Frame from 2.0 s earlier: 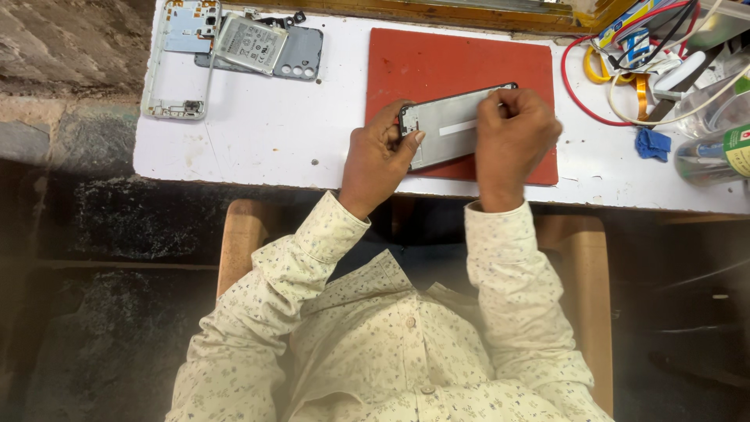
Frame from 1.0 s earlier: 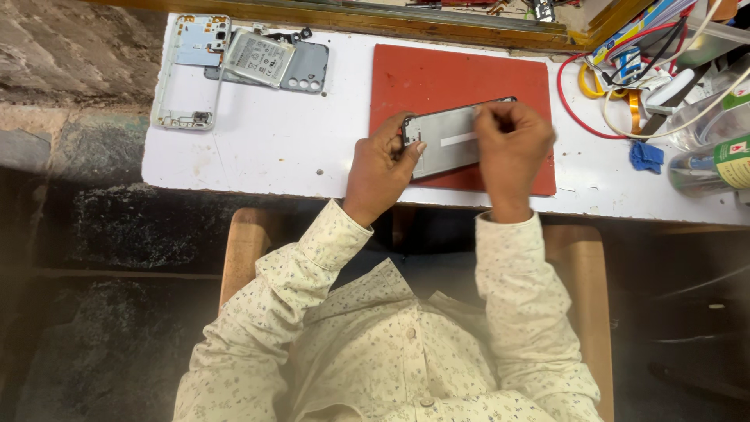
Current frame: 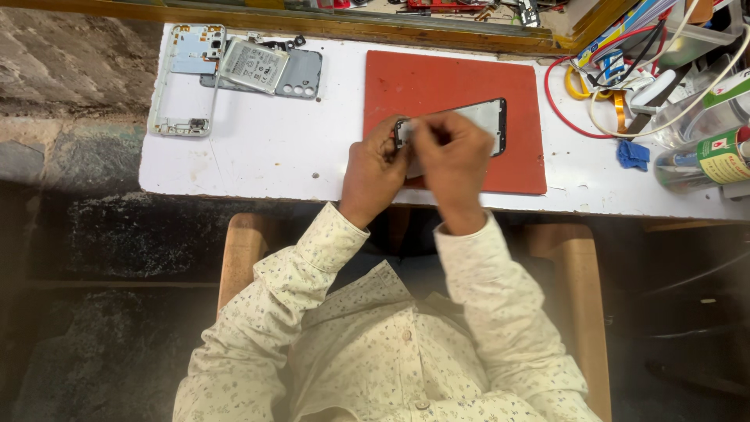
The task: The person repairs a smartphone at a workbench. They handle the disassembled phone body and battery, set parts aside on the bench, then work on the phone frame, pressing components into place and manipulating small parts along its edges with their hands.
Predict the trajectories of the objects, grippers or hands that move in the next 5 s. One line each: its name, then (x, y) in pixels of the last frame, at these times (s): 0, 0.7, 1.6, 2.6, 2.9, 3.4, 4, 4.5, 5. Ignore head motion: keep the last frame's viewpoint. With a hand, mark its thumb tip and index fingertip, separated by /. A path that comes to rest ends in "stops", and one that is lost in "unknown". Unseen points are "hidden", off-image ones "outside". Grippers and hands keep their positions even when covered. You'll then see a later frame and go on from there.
black-edged phone frame with silver plate: (452, 132) (452, 139) (462, 108) (446, 93) stops
left hand: (413, 147)/(410, 118) (415, 147)/(408, 120) (432, 163)/(409, 131) (399, 19)/(457, 19) (403, 25)/(456, 20) (407, 26)/(460, 20) (407, 23)/(460, 23) (405, 20)/(461, 22) (399, 18)/(466, 22)
right hand: (420, 120)/(422, 121) (518, 99)/(522, 102) (506, 93)/(503, 89) (450, 59)/(454, 56) (431, 62)/(431, 53) (428, 59)/(432, 57) (428, 58)/(432, 58) (419, 66)/(424, 63) (424, 69)/(424, 62)

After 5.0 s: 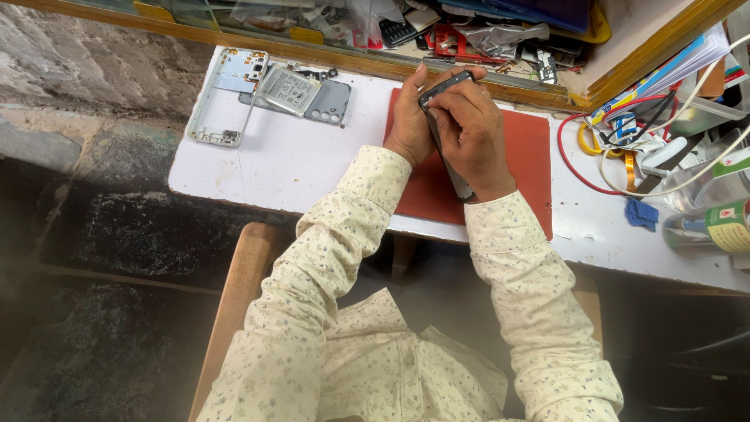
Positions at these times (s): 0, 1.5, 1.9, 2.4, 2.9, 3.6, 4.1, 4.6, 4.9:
left hand: (417, 63)/(478, 72) (417, 68)/(476, 68) (425, 76)/(474, 69) (425, 78)/(467, 69) stops
right hand: (434, 109)/(434, 103) (466, 87)/(469, 88) (458, 86)/(461, 89) (464, 82)/(465, 87) (459, 85)/(461, 88) (454, 91)/(458, 92) (436, 104)/(439, 104) (445, 95)/(448, 95) (446, 95)/(449, 95)

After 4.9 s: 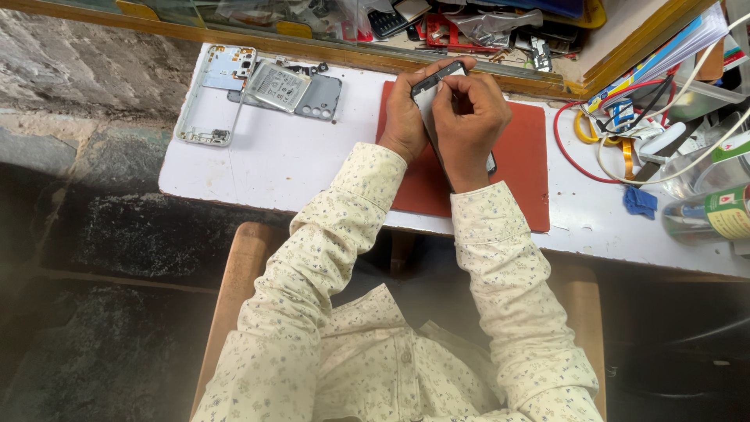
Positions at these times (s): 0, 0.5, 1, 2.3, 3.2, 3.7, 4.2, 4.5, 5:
black-edged phone frame with silver plate: (450, 123) (452, 123) (451, 123) (452, 124) (478, 149) (463, 164) stops
small thin metal blade: hidden hidden hidden hidden hidden (463, 152) (426, 170) (431, 166) (423, 147)
left hand: (419, 71)/(465, 61) (418, 70)/(465, 59) (419, 71)/(465, 60) (426, 59)/(465, 57) (441, 139)/(446, 100) (422, 162)/(427, 152) (423, 164)/(420, 164) (404, 150)/(405, 154) (420, 165)/(423, 139)
right hand: (442, 83)/(445, 84) (437, 88)/(439, 88) (451, 77)/(454, 79) (472, 72)/(474, 79) (525, 144)/(526, 143) (466, 163)/(469, 158) (430, 177)/(429, 172) (437, 176)/(436, 171) (429, 152)/(431, 152)

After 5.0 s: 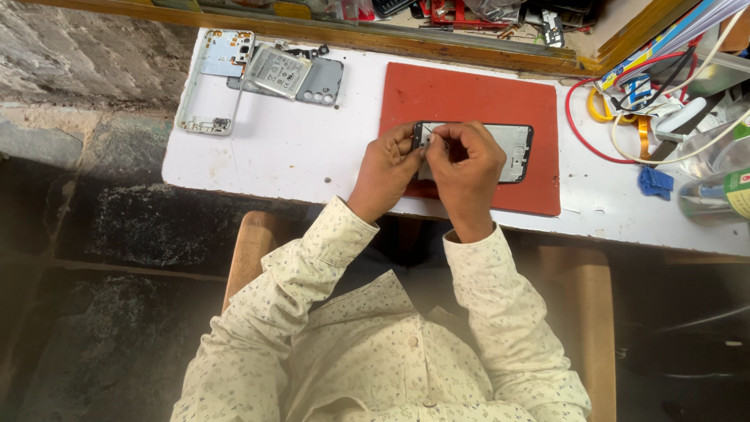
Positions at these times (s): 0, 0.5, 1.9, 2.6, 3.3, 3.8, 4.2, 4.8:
small thin metal blade: (429, 130) (428, 125) (424, 133) (444, 131) (515, 131) (528, 132) (532, 133) hidden
right hand: (435, 135)/(437, 135) (431, 128)/(433, 129) (433, 136)/(434, 139) (452, 135)/(453, 138) (521, 134)/(522, 135) (534, 135)/(536, 134) (539, 133)/(540, 135) (471, 137)/(472, 140)

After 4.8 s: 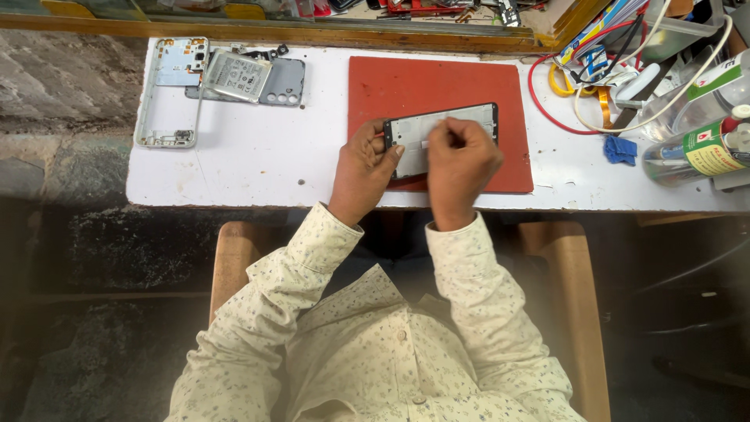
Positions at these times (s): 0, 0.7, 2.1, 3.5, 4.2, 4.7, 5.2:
small thin metal blade: hidden hidden (406, 123) hidden (406, 118) (504, 104) (486, 107)
left hand: (400, 148)/(400, 127) (396, 143)/(397, 126) (399, 147)/(399, 125) (412, 131)/(403, 100) (403, 144)/(402, 121) stops
right hand: (443, 122)/(444, 125) (387, 134)/(392, 136) (410, 127)/(413, 122) (492, 120)/(491, 106) (414, 121)/(419, 119) (514, 105)/(518, 101) (390, 131)/(393, 124)

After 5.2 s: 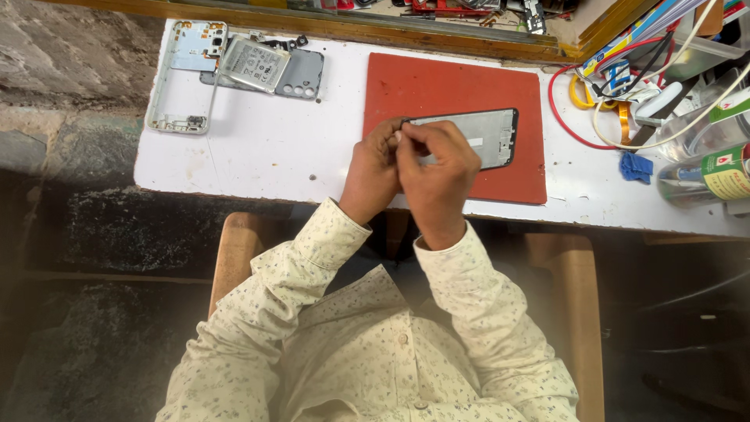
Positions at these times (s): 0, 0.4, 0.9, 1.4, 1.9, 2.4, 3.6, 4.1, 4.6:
black-edged phone frame with silver plate: (461, 141) (458, 145) (456, 137) (554, 252) (492, 134) (469, 120) (463, 121) stops
small thin metal blade: (504, 114) (490, 116) (532, 122) hidden hidden hidden (476, 73) (483, 57) (478, 59)
left hand: (412, 145)/(415, 125) (416, 149)/(415, 124) (411, 147)/(409, 123) (488, 341)/(473, 272) (462, 31)/(510, 46) (397, 28)/(479, 30) (407, 32)/(481, 45) (411, 33)/(475, 50) (408, 33)/(473, 49)
right hand: (406, 133)/(410, 127) (493, 119)/(502, 110) (531, 131)/(531, 129) (625, 217)/(619, 215) (513, 88)/(509, 77) (510, 81)/(510, 78) (479, 85)/(484, 72) (485, 65)/(488, 63) (477, 71)/(480, 61)

